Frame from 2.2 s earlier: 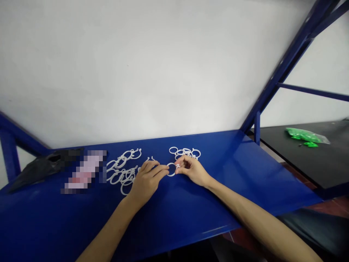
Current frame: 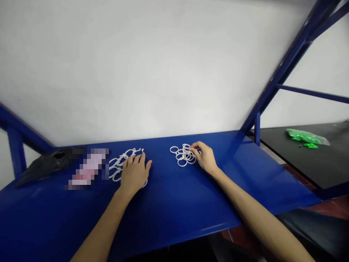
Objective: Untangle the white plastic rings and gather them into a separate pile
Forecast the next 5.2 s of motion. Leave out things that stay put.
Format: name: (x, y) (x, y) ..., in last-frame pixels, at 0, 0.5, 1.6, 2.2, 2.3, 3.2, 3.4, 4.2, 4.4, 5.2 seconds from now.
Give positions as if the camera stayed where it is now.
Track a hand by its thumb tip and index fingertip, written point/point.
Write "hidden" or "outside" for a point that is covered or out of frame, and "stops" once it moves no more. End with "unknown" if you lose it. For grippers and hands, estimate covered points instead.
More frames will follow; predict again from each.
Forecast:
white plastic ring: (138, 154) (150, 159) (180, 158) hidden hidden hidden hidden hidden hidden hidden
white plastic ring: hidden hidden hidden (150, 162) (151, 162) (171, 162) (179, 155) hidden hidden hidden
white plastic ring: hidden hidden hidden hidden hidden hidden (160, 175) (163, 173) (168, 174) (186, 155)
left hand: (149, 161)/(144, 154) (152, 162)/(154, 158) (164, 165)/(165, 161) (152, 162)/(152, 163) (153, 162)/(152, 164) (167, 172)/(172, 163) (166, 172)/(170, 158) (167, 173)/(166, 165) (172, 177)/(171, 166) (144, 160)/(139, 158)
right hand: (190, 148)/(191, 150) (188, 149)/(187, 149) (179, 159)/(183, 164) (188, 148)/(189, 149) (188, 148)/(188, 148) (177, 162)/(172, 160) (184, 154)/(180, 154) (184, 155)/(181, 153) (172, 174)/(171, 169) (184, 153)/(183, 153)

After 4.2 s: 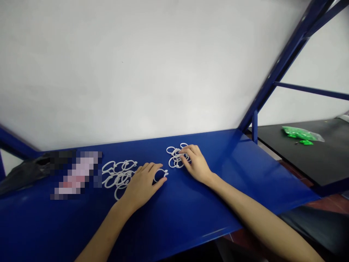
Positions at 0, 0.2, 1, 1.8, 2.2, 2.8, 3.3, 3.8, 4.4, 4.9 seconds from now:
white plastic ring: (160, 176) (165, 177) (184, 157) hidden hidden hidden hidden hidden hidden hidden
white plastic ring: hidden hidden hidden (144, 158) (165, 170) (168, 175) (179, 161) hidden hidden hidden
white plastic ring: hidden hidden (135, 187) (135, 187) (135, 187) (135, 187) (140, 182) (144, 178) (153, 176) (169, 176)
left hand: (164, 176)/(163, 167) (169, 180)/(168, 168) (139, 163)/(134, 161) (145, 162)/(146, 163) (166, 174)/(168, 175) (171, 182)/(172, 169) (147, 173)/(154, 164) (147, 170)/(153, 169) (159, 179)/(154, 173) (169, 184)/(166, 171)
right hand: (181, 156)/(178, 154) (169, 177)/(168, 172) (182, 154)/(181, 155) (186, 148)/(186, 149) (169, 178)/(168, 167) (172, 174)/(169, 170) (181, 157)/(182, 160) (186, 148)/(187, 148) (176, 163)/(175, 160) (172, 172)/(172, 177)

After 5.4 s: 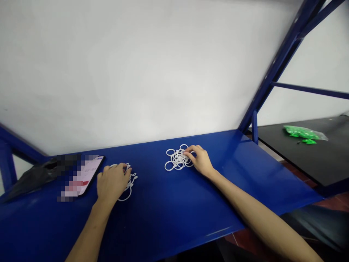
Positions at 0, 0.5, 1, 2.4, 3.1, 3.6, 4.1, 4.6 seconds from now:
white plastic ring: hidden (158, 167) (170, 170) hidden hidden hidden hidden hidden
white plastic ring: (113, 169) (113, 169) (113, 169) (139, 160) (167, 177) (170, 177) (176, 160) hidden
left hand: (129, 168)/(127, 168) (157, 170)/(161, 169) (156, 170)/(157, 167) (141, 164)/(141, 164) (170, 183)/(170, 178) (165, 176)/(163, 181) (134, 177)/(135, 173) (139, 167)/(138, 167)
right hand: (184, 151)/(185, 153) (174, 169)/(173, 162) (175, 170)/(173, 170) (185, 153)/(183, 152) (171, 176)/(172, 173) (170, 179)/(170, 178) (181, 159)/(179, 162) (184, 152)/(183, 153)

